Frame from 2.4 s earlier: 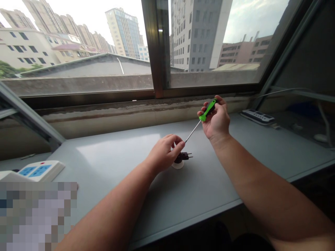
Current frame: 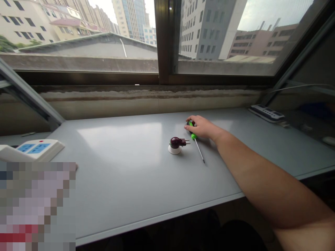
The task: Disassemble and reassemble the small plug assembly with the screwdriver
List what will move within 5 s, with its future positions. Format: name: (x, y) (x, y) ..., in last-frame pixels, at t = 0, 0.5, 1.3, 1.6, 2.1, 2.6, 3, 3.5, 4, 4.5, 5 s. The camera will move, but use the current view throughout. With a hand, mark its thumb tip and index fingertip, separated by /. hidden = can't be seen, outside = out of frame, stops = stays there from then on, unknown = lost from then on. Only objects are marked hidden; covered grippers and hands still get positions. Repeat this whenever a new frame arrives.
green and black screwdriver: (193, 135) (192, 135) (199, 130) (199, 126) (207, 108) (208, 105) (203, 110) (202, 116) (199, 119) (196, 118) (199, 117)
dark maroon two-prong plug body: (176, 142) (176, 142) (176, 142) (167, 136) (171, 139) (174, 144) (174, 144) (174, 144) (178, 144) stops
white cone-shaped plug cap: (174, 150) (174, 150) (175, 140) (175, 136) (182, 137) (182, 142) (183, 142) (183, 142) (185, 142) stops
right hand: (185, 127)/(186, 123) (185, 127)/(187, 122) (193, 121)/(189, 119) (195, 116)/(193, 114) (211, 97)/(212, 92) (215, 100)/(229, 74) (203, 112)/(217, 83) (196, 128)/(214, 101) (213, 116)/(206, 99) (213, 107)/(205, 94) (208, 108)/(207, 94)

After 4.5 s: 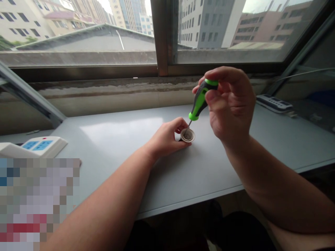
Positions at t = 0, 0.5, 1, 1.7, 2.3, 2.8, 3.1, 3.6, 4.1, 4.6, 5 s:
green and black screwdriver: (197, 109) (200, 108) (202, 108) (204, 106) (203, 104) (207, 106) (204, 107) (200, 105) (199, 104) (205, 103) (203, 105)
left hand: (189, 143)/(188, 133) (189, 143)/(187, 133) (189, 143)/(188, 133) (190, 143)/(188, 132) (190, 143)/(189, 132) (190, 144)/(193, 134) (190, 144)/(193, 134) (192, 143)/(195, 134) (195, 144)/(195, 136) (196, 143)/(198, 132) (194, 143)/(200, 132)
right hand: (216, 95)/(207, 81) (210, 97)/(209, 82) (223, 92)/(211, 84) (220, 92)/(216, 81) (217, 84)/(209, 70) (241, 73)/(209, 66) (231, 79)/(201, 76) (206, 93)/(201, 64) (219, 81)/(202, 71) (234, 79)/(229, 63) (227, 88)/(220, 69)

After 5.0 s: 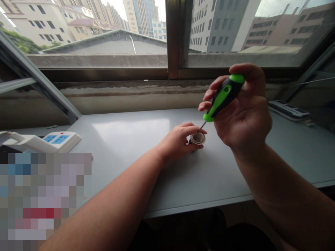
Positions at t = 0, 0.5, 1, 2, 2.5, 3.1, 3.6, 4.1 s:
green and black screwdriver: (214, 109) (215, 110) (235, 111) (219, 115) (224, 113) (219, 113) (216, 112) (220, 112)
dark maroon two-prong plug body: (191, 145) (191, 142) (190, 140) (191, 148) (190, 150) stops
left hand: (201, 146)/(207, 136) (200, 145)/(202, 132) (198, 141)/(200, 133) (199, 145)/(195, 134) (200, 148)/(197, 136) stops
right hand: (241, 92)/(234, 74) (241, 94)/(231, 76) (296, 66)/(261, 85) (247, 85)/(236, 86) (277, 73)/(244, 91) (233, 97)/(238, 90) (234, 93)/(232, 88) (247, 89)/(235, 88)

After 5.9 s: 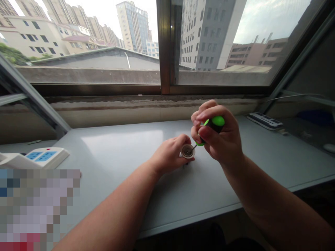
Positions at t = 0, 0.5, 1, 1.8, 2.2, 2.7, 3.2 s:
green and black screwdriver: (207, 132) (204, 129) (204, 131) (206, 131) (257, 125) (197, 137) (203, 131)
dark maroon two-prong plug body: (185, 162) (186, 162) (186, 162) (186, 162) (186, 162) (185, 160) (180, 150)
white cone-shaped plug cap: (187, 151) (188, 151) (188, 152) (188, 151) (187, 151) (185, 149) (195, 142)
left hand: (193, 158)/(191, 146) (192, 158)/(189, 147) (193, 159)/(189, 147) (193, 158)/(188, 146) (192, 158)/(188, 146) (190, 155)/(188, 144) (186, 153)/(185, 138)
right hand: (200, 133)/(200, 118) (224, 109)/(201, 110) (224, 111)/(205, 109) (220, 118)/(212, 114) (262, 114)/(258, 115) (190, 146)/(190, 140) (198, 139)/(198, 134)

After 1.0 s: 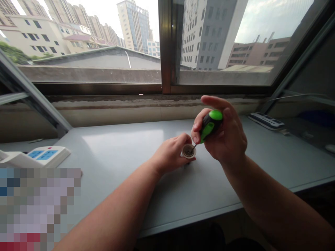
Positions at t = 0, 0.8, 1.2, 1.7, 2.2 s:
green and black screwdriver: (206, 130) (207, 130) (259, 125) (197, 137) (203, 130)
dark maroon two-prong plug body: (187, 162) (186, 162) (186, 162) (186, 160) (181, 149)
white cone-shaped plug cap: (189, 151) (189, 151) (188, 151) (186, 149) (195, 141)
left hand: (194, 158)/(189, 146) (194, 158)/(189, 146) (193, 158)/(188, 146) (191, 155)/(188, 143) (187, 153)/(185, 138)
right hand: (226, 111)/(207, 109) (222, 117)/(214, 113) (265, 113)/(260, 115) (191, 145)/(191, 140) (199, 139)/(199, 134)

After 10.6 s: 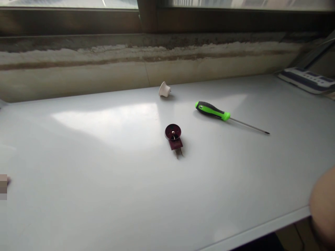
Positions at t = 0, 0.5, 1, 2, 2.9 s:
dark maroon two-prong plug body: (174, 136) (174, 136) (174, 136) (176, 127) (180, 117)

